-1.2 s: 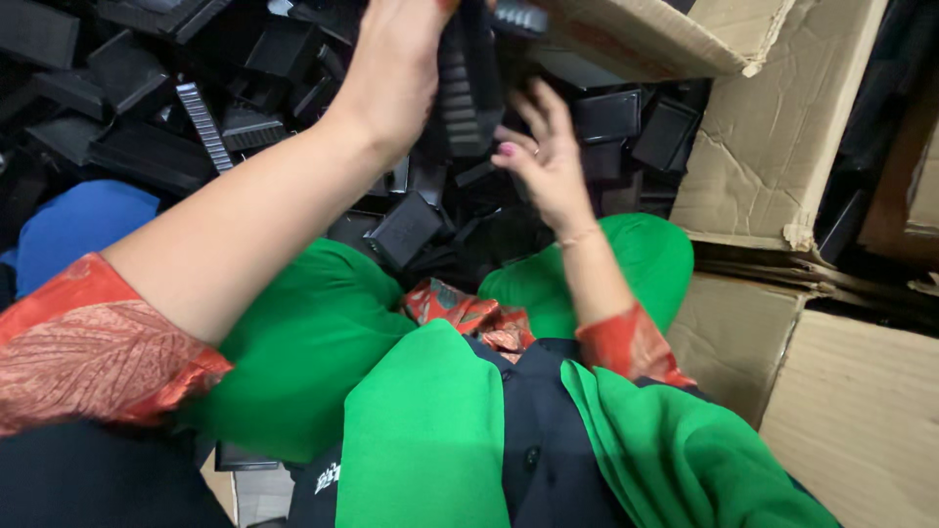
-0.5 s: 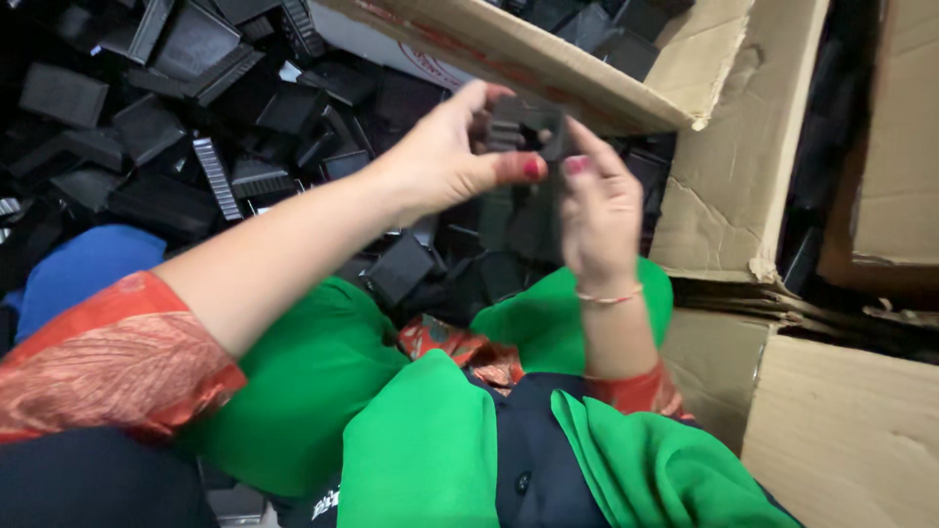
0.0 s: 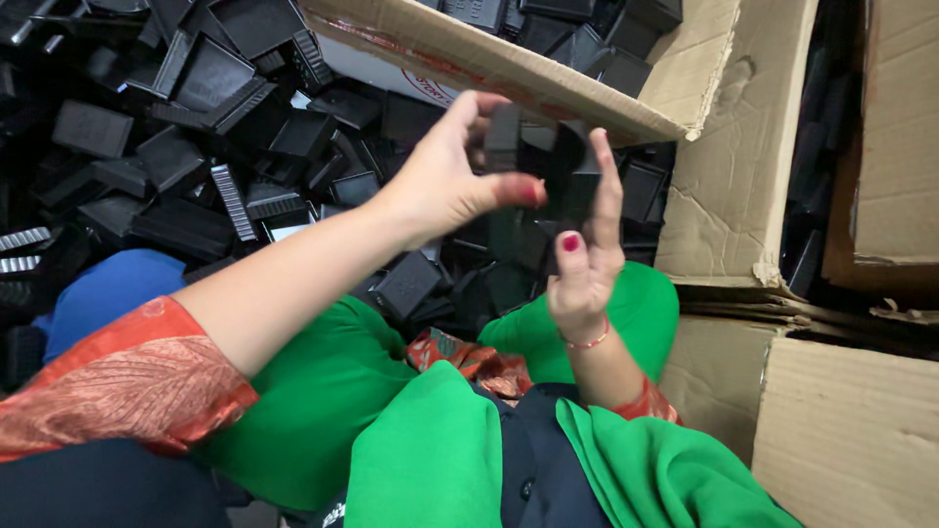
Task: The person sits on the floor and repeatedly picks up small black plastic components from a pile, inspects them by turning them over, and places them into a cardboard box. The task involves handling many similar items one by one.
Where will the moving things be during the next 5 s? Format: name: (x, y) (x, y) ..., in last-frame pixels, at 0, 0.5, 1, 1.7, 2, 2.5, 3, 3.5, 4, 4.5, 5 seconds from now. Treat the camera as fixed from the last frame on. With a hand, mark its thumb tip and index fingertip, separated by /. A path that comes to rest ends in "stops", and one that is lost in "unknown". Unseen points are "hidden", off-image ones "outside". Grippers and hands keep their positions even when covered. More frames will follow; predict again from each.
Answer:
black ribbed plastic case: (506, 158) (530, 167) (524, 193) hidden hidden hidden hidden hidden hidden hidden hidden
black flat plastic lid: (572, 176) (572, 182) (547, 198) hidden hidden hidden hidden hidden hidden hidden hidden
black ribbed plastic case: hidden hidden hidden hidden hidden (527, 140) (513, 135) (486, 111) (518, 152) (541, 156) (553, 161)
black flat plastic lid: hidden hidden hidden hidden hidden hidden hidden (529, 200) (555, 159) (581, 164) (581, 171)
left hand: (539, 195)/(519, 110) (558, 229)/(539, 122) (556, 225)/(534, 119) unknown
right hand: (559, 235)/(591, 155) (564, 228)/(586, 166) (506, 240)/(563, 187) (642, 141)/(670, 121) (439, 225)/(440, 180) (507, 213)/(523, 192) (555, 204)/(572, 165) (540, 219)/(546, 192) (558, 229)/(574, 161) (586, 240)/(600, 155) (591, 252)/(603, 173)

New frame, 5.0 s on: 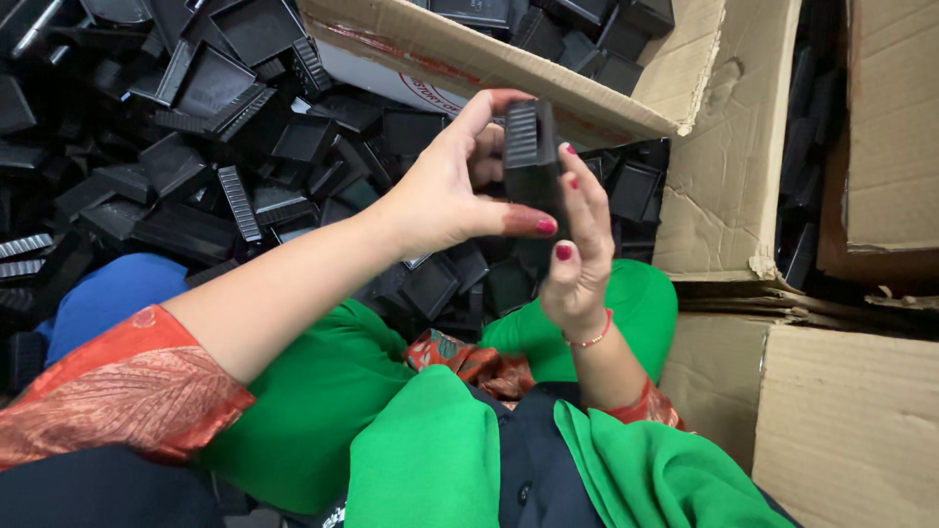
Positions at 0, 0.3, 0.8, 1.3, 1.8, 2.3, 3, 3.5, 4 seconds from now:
black ribbed plastic case: (525, 164) (533, 180) (528, 208) hidden hidden hidden hidden hidden hidden
black flat plastic lid: (550, 173) (556, 186) (520, 226) hidden hidden hidden hidden hidden hidden
black flat plastic lid: hidden hidden hidden hidden hidden hidden (537, 221) (551, 197) (546, 217)
left hand: (537, 231)/(536, 109) (540, 220)/(527, 102) (554, 221)/(518, 135) (448, 88)/(451, 61) (490, 143)/(461, 85) (539, 210)/(524, 117) (523, 203)/(516, 127) (526, 190)/(523, 112) (533, 224)/(535, 118)
right hand: (563, 247)/(571, 174) (522, 271)/(572, 179) (534, 262)/(586, 213) (628, 119)/(674, 94) (451, 209)/(449, 207) (549, 187)/(550, 168) (542, 200)/(555, 180) (545, 243)/(569, 161) (517, 257)/(571, 190)

